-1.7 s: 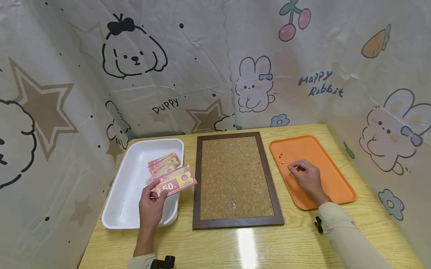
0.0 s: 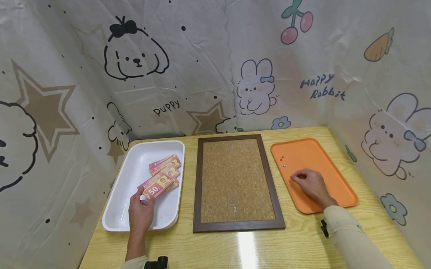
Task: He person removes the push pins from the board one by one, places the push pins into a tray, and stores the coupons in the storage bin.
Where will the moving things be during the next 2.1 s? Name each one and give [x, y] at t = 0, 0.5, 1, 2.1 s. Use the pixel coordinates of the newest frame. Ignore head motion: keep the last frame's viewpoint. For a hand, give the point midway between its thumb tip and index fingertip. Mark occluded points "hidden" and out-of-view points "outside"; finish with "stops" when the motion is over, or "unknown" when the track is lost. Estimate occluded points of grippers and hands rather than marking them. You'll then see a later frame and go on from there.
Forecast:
pink and yellow 50 coupon: [159, 186] [160, 190] [163, 196] [163, 196]
left hand: [149, 191] [150, 191] [149, 189] [153, 156]
right hand: [290, 175] [290, 176] [289, 177] [286, 147]

